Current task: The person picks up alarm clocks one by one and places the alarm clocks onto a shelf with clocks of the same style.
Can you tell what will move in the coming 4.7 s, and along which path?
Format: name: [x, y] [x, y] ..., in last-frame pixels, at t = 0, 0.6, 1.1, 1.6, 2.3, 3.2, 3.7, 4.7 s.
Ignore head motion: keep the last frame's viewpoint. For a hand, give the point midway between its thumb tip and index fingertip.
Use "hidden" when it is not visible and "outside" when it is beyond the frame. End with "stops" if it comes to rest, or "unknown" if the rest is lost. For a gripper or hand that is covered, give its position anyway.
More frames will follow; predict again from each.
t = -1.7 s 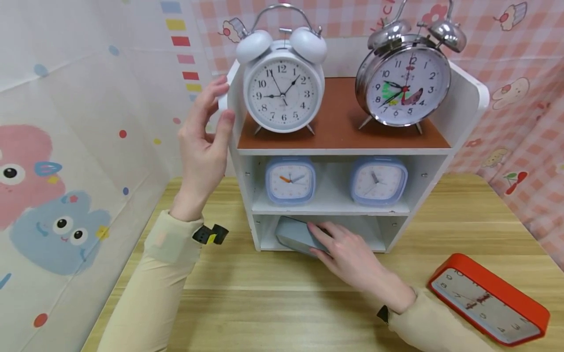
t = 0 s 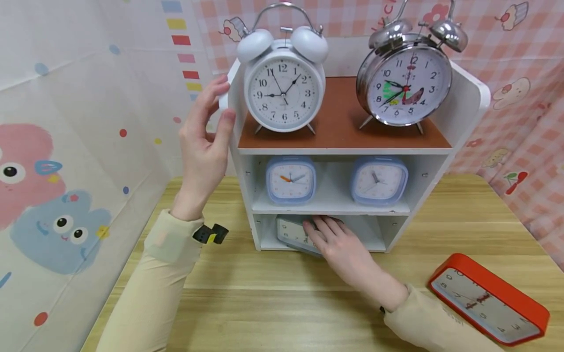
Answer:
gray-blue rectangular alarm clock: [308, 237] [306, 234] [302, 233] [297, 231] [292, 229] stops
right hand: [310, 227] [308, 225] [303, 223] [299, 221] [294, 218] [292, 218] [292, 217] [290, 242]

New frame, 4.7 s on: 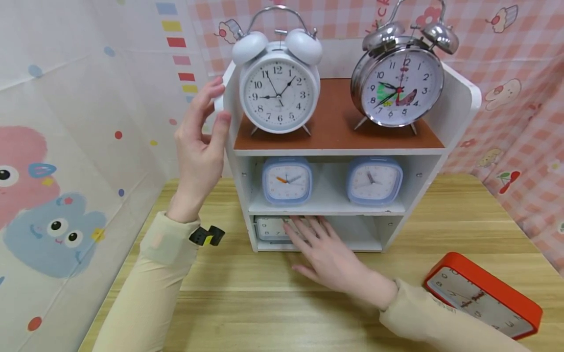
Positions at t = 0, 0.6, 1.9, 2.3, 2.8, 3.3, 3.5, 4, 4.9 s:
right hand: [287, 243] [304, 257] [361, 251] [388, 245] [418, 243] [437, 246] [440, 250] [447, 258] [454, 265]

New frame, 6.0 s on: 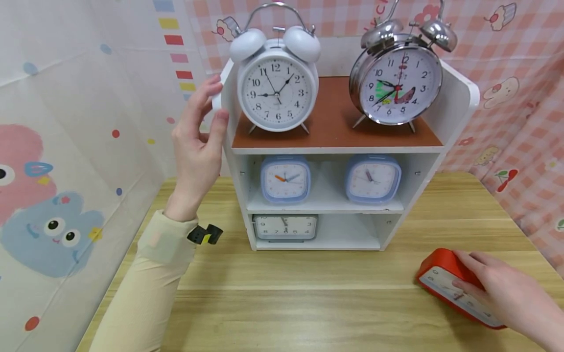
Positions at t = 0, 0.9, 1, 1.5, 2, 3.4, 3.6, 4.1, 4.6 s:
red rectangular alarm clock: [468, 289] [429, 277] [427, 277] [410, 275] [388, 271] [353, 250] [350, 248] [346, 243] [344, 239]
right hand: [448, 267] [414, 261] [411, 262] [391, 262] [366, 260] [336, 249] [335, 247] [332, 242] [333, 238]

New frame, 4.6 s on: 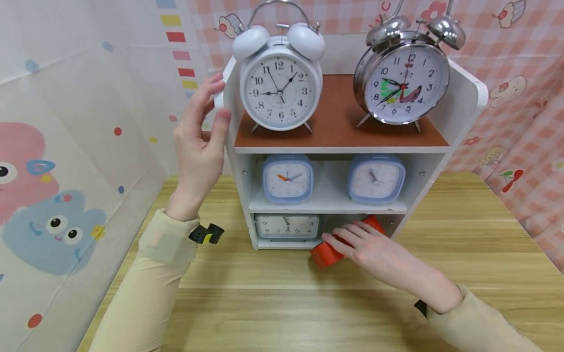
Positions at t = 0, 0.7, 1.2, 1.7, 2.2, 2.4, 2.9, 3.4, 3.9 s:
red rectangular alarm clock: [348, 242] [346, 240] [346, 237] [349, 236] [353, 234] [354, 235] stops
right hand: [335, 238] [336, 237] [338, 233] [341, 231] [343, 227] [344, 226] [345, 225] stops

